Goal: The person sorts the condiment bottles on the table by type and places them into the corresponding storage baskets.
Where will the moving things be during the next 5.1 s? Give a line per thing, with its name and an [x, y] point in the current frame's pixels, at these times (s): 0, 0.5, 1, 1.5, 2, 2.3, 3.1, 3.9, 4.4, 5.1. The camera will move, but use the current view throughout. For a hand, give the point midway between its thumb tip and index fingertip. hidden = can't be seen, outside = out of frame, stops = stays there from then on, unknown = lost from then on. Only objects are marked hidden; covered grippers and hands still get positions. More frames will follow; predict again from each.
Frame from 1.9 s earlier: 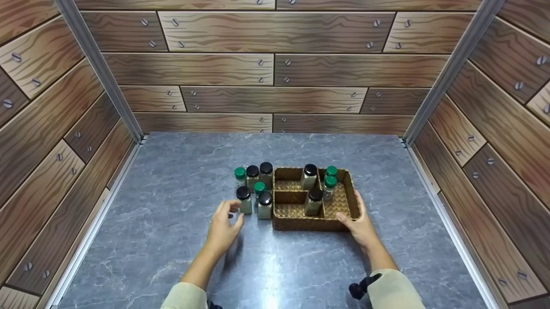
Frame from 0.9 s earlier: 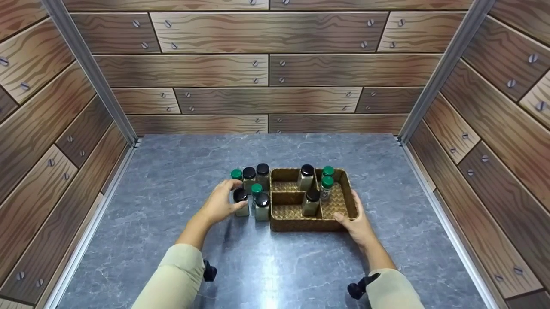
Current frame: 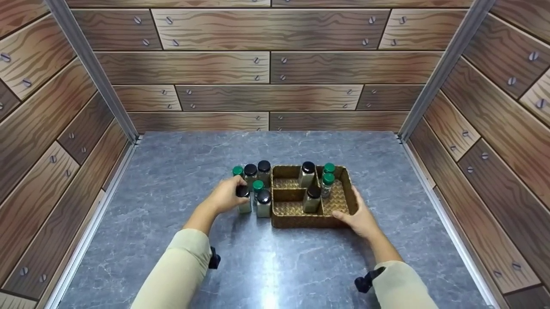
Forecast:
black-capped bottle of pale seasoning: [244, 199] [244, 199] [244, 200] [242, 201] [243, 198] [242, 191] [263, 178] [284, 174] [290, 171] [297, 177]
left hand: [257, 196] [257, 196] [256, 196] [255, 197] [254, 193] [255, 186] [276, 173] [296, 169] [302, 167] [305, 175]

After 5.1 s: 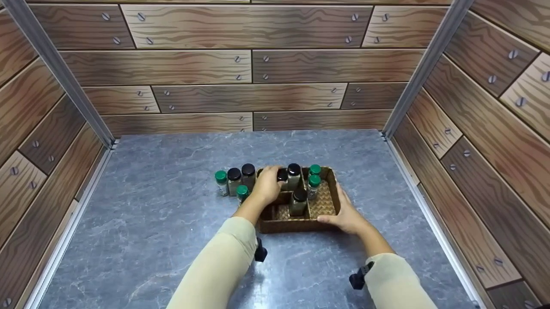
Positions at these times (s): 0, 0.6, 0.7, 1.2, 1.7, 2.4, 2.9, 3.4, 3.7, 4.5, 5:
left hand: [291, 177] [289, 175] [288, 175] [289, 172] [290, 170] [274, 171] [262, 180] [248, 185] [237, 185] [229, 177] [232, 180]

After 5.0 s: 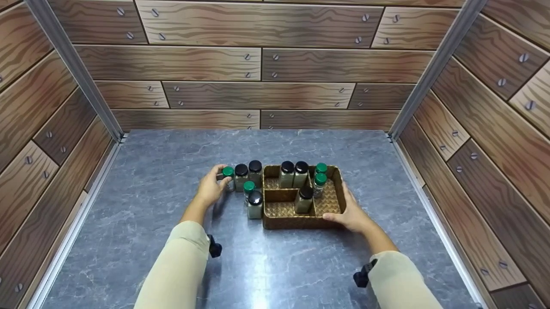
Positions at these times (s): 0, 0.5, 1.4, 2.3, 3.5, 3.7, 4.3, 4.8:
green-capped clear bottle: [229, 179] [230, 179] [220, 180] [240, 175] [295, 177] [304, 177] [325, 183] [323, 188]
left hand: [239, 176] [238, 176] [231, 176] [251, 169] [304, 172] [314, 172] [334, 178] [332, 184]

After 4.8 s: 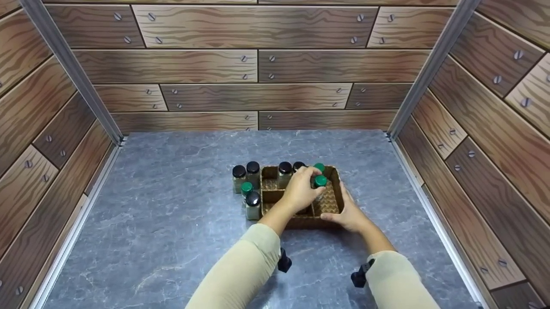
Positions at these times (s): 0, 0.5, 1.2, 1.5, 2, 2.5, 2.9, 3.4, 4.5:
left hand: [329, 184] [326, 189] [325, 192] [326, 193] [327, 193] [325, 189] [312, 192] [275, 189] [245, 175]

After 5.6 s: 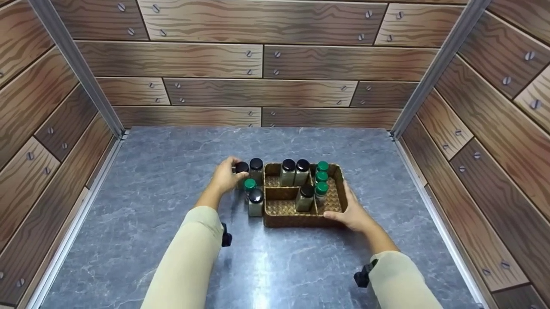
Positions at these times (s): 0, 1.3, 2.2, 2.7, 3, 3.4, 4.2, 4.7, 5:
black-capped bottle of brown seasoning: [242, 174] [242, 178] [234, 181] [232, 176] [233, 175] [239, 174] [258, 178] [273, 181] [281, 185]
left hand: [254, 172] [253, 176] [244, 175] [242, 169] [244, 168] [251, 168] [272, 174] [287, 177] [296, 181]

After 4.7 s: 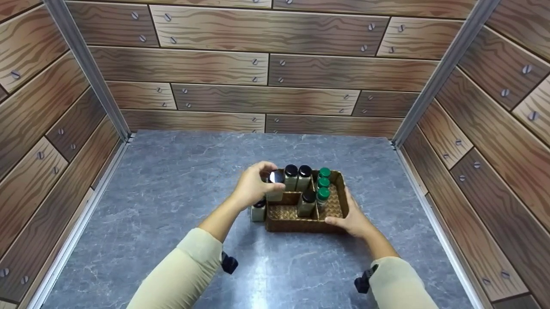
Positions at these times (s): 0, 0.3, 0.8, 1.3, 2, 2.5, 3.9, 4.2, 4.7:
black-capped bottle of brown seasoning: [276, 185] [284, 189] [292, 198] [294, 204] stops
left hand: [289, 182] [298, 186] [304, 194] [305, 200] [304, 199] [304, 199] [303, 194] [299, 195] [284, 194]

